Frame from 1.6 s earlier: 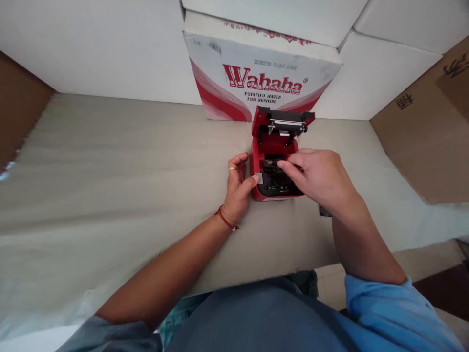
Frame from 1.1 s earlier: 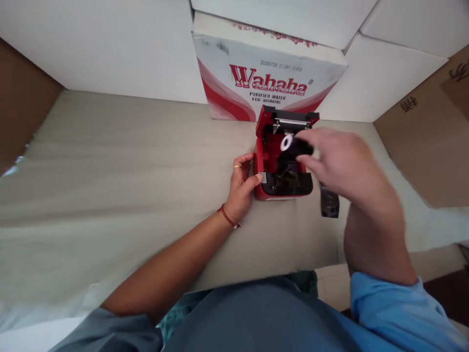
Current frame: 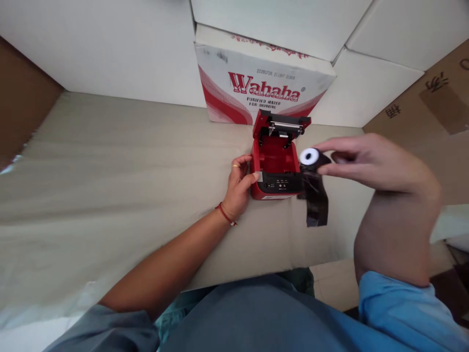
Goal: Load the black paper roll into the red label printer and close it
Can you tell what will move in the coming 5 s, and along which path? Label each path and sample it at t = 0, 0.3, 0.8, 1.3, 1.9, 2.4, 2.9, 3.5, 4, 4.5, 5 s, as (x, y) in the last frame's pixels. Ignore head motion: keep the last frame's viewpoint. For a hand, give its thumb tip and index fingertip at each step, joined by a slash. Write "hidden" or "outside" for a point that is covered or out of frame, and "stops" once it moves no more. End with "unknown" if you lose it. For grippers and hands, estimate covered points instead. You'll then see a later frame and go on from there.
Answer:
black paper roll: (306, 165) (306, 165) (306, 165) (306, 165) (306, 165) (306, 165) (306, 165) (306, 165) (306, 165) (304, 166) (292, 164)
black paper roll: (288, 172) (278, 159) (274, 161) (274, 161) (274, 161) (274, 161) (274, 161) (274, 161) (299, 176) (322, 190) (322, 190)
left hand: (257, 173)/(250, 158) (258, 174)/(250, 159) (258, 173)/(251, 158) (274, 187)/(254, 157) (274, 187)/(254, 158) (256, 177)/(250, 159) (252, 173)/(245, 157) stops

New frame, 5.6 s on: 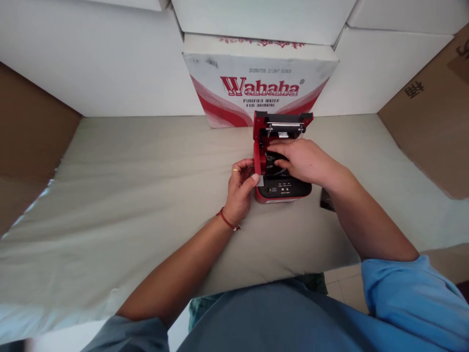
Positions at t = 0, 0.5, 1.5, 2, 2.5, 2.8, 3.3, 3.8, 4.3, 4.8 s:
black paper roll: (277, 161) (277, 163) (282, 181) (282, 181) (282, 181) (282, 181) (282, 181) (282, 181) (274, 163) (335, 143)
left hand: (256, 174)/(252, 163) (259, 180)/(253, 162) (276, 191)/(254, 162) (275, 191)/(255, 162) (274, 191)/(255, 163) (254, 178)/(251, 163) (256, 175)/(246, 160) (259, 176)/(250, 166) (247, 169)/(249, 161) (249, 168)/(249, 162)
right hand: (278, 159)/(263, 153) (293, 198)/(279, 193) (282, 185)/(311, 122) (292, 189)/(292, 148) (291, 188)/(285, 160) (292, 187)/(287, 164) (294, 178)/(284, 174) (287, 178)/(283, 187) (278, 160)/(278, 161) (334, 153)/(331, 140)

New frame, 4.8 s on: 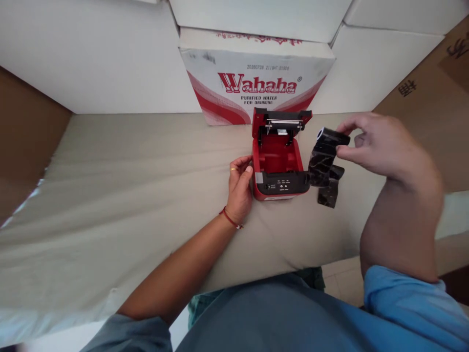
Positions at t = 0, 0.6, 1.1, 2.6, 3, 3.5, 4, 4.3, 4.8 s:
black paper roll: (332, 141) (308, 169) stops
black paper roll: (334, 174) (332, 170) (305, 164) (279, 166) stops
left hand: (248, 166)/(248, 160) (250, 166)/(249, 160) (250, 166)/(249, 161) (277, 187)/(254, 160) (277, 189)/(253, 160) (232, 167)/(230, 155) (255, 174)/(246, 154) (257, 175)/(244, 152) (255, 173)/(243, 152)
right hand: (331, 151)/(328, 138) (329, 174)/(324, 166) (297, 168)/(287, 158) (332, 136)/(317, 118) (315, 130)/(289, 129) (306, 164)/(286, 161) (308, 187)/(286, 175) (301, 200)/(285, 192) (282, 160)/(277, 163)

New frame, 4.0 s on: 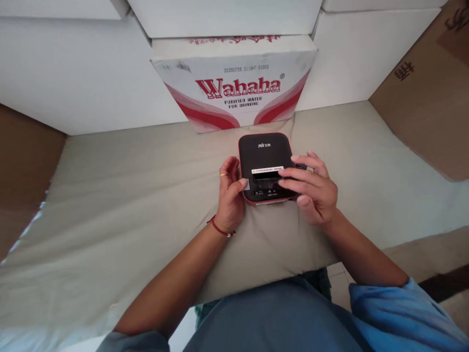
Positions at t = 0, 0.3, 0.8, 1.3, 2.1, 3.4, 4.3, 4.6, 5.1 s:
black paper roll: (299, 168) (299, 168) (299, 168) (299, 168) (299, 168) (322, 156) (266, 183) stops
black paper roll: (266, 181) (266, 181) (266, 181) (261, 161) (266, 160) hidden (320, 163) stops
left hand: (243, 179)/(234, 159) (246, 180)/(232, 157) (242, 179)/(231, 156) (243, 177)/(237, 160) (246, 173)/(236, 190) (229, 163)/(225, 172) (259, 201)/(261, 187) (265, 198)/(272, 191) (264, 199)/(272, 192)
right hand: (296, 190)/(273, 178) (289, 204)/(274, 196) (270, 162)/(266, 165) (270, 157)/(265, 153) (277, 164)/(273, 155) (335, 165)/(318, 148) (282, 199)/(271, 189) (312, 136)/(299, 123) (298, 158)/(277, 162)

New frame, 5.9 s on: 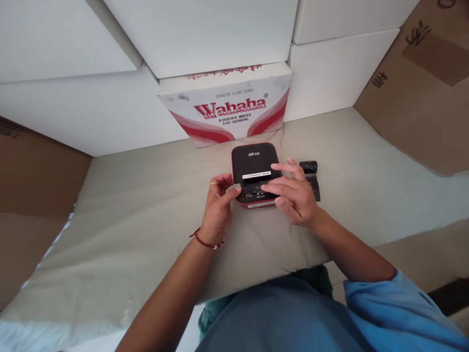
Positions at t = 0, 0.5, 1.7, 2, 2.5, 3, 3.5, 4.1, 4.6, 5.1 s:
black paper roll: (254, 187) (254, 187) (293, 155) (301, 149) (291, 195) stops
black paper roll: (308, 168) (308, 168) (308, 168) (308, 168) (307, 168) (309, 172) (254, 171) (254, 169) (254, 168) (258, 186)
left hand: (237, 185)/(228, 177) (236, 186)/(222, 172) (256, 204)/(263, 200) (259, 203)/(268, 199) (259, 202)/(271, 198) (261, 206)/(262, 194) (268, 207)/(271, 193) (269, 205)/(276, 193) (268, 204)/(274, 189) (271, 206)/(280, 192)
right hand: (271, 199)/(256, 190) (268, 205)/(258, 202) unknown

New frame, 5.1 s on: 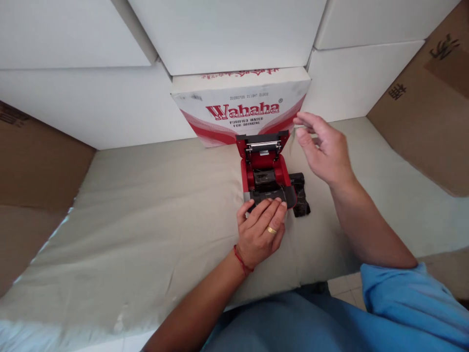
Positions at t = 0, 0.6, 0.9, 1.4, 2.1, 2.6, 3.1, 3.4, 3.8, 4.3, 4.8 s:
black paper roll: (298, 182) (298, 182) (298, 182) (298, 182) (298, 182) (298, 182) (298, 182) (298, 182) (298, 182) (300, 184) (270, 185)
black paper roll: (265, 177) (265, 177) (265, 177) (265, 177) (265, 177) (265, 177) (264, 180) (267, 179) (324, 171) (320, 198) (320, 198)
left hand: (280, 218)/(291, 204) (279, 223)/(291, 215) (240, 201)/(233, 191) (249, 196)/(239, 180) (247, 196)/(231, 178) (234, 190)/(233, 186) (230, 187)/(230, 194) (233, 188)/(231, 195) (237, 194)/(230, 198) stops
right hand: (295, 129)/(288, 116) (289, 181)/(275, 180) (288, 185)/(274, 180) (289, 215)/(276, 206) (284, 215)/(273, 205) (279, 203)/(273, 204) (258, 175)/(259, 175) (275, 183)/(270, 178) (327, 171)/(321, 168) (300, 180)/(292, 176) (272, 179)/(261, 172)

